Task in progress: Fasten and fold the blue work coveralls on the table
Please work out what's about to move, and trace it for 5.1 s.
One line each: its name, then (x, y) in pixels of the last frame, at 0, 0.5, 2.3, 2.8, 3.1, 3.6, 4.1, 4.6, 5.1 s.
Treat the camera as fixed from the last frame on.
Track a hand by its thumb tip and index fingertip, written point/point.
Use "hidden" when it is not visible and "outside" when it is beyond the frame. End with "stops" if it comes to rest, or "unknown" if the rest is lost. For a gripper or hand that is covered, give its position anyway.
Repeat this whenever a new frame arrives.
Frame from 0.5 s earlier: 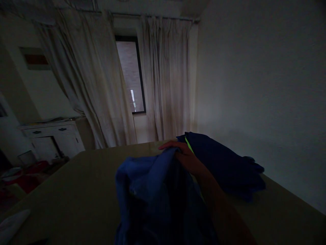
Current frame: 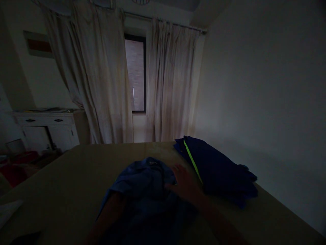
blue short-sleeved work shirt with neon stripes: (145, 199) (141, 201) (142, 214) (144, 215) (141, 211) (146, 200) (148, 195) (148, 192) (145, 190)
left hand: (126, 196)/(130, 190) (125, 180)/(123, 177) unknown
right hand: (167, 184)/(170, 168) (177, 169)/(175, 159) outside outside (156, 175)/(160, 176) (158, 180)/(151, 173) (158, 165)/(157, 167) (156, 155)/(158, 155) (153, 152)/(154, 155)

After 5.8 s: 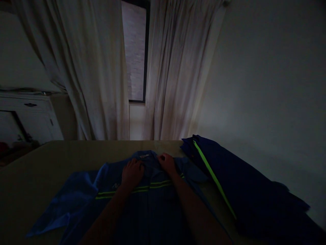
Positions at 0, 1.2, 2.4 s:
left hand: (141, 167)/(142, 165) (150, 166)/(152, 165) (140, 166)/(142, 161)
right hand: (158, 156)/(160, 160) (155, 158)/(158, 160) (154, 161)/(153, 162)

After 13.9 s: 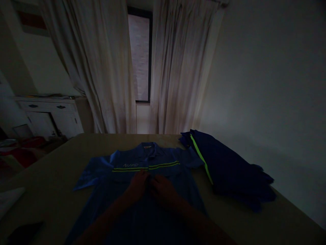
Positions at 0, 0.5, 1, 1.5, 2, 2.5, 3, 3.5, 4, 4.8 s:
left hand: (146, 181)/(151, 178) (150, 178)/(153, 174) (148, 176)/(151, 175) (148, 176)/(150, 176) (147, 175)/(150, 175) (149, 175)/(151, 174) (150, 175)/(154, 173) (152, 174)/(156, 174) (149, 186)/(150, 187) (151, 185)/(152, 178)
right hand: (150, 191)/(150, 186) (154, 181)/(152, 181) (153, 178)/(152, 180) (152, 178)/(151, 181) (152, 178)/(150, 182) (152, 177)/(151, 181) (155, 173)/(157, 174) (154, 199)/(153, 196) (154, 192)/(153, 193) (158, 182)/(158, 184)

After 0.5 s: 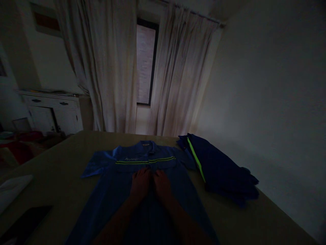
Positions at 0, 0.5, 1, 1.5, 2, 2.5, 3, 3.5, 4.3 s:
left hand: (149, 173)/(152, 171) (147, 171)/(149, 171) (147, 172)/(149, 172) (146, 171)/(149, 171) (148, 171)/(150, 170) (149, 170)/(152, 169) (151, 170)/(154, 171) (147, 180)/(148, 181) (150, 179)/(151, 174)
right hand: (153, 176)/(151, 177) (152, 174)/(151, 176) (151, 174)/(150, 176) (151, 174)/(149, 177) (151, 172)/(150, 176) (154, 169)/(155, 170) (152, 192)/(151, 190) (152, 185)/(151, 187) (156, 176)/(157, 178)

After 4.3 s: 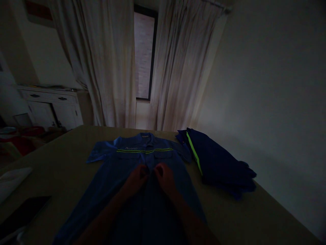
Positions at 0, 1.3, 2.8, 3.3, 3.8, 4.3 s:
left hand: (147, 172)/(148, 167) (152, 174)/(151, 181) (154, 206)/(162, 189) (156, 187)/(159, 184) (149, 171)/(152, 174) (146, 167)/(148, 167)
right hand: (153, 169)/(154, 171) (155, 192)/(153, 190) (147, 233)/(147, 213) (147, 171)/(150, 169) (158, 160)/(155, 164) (149, 166)/(151, 168)

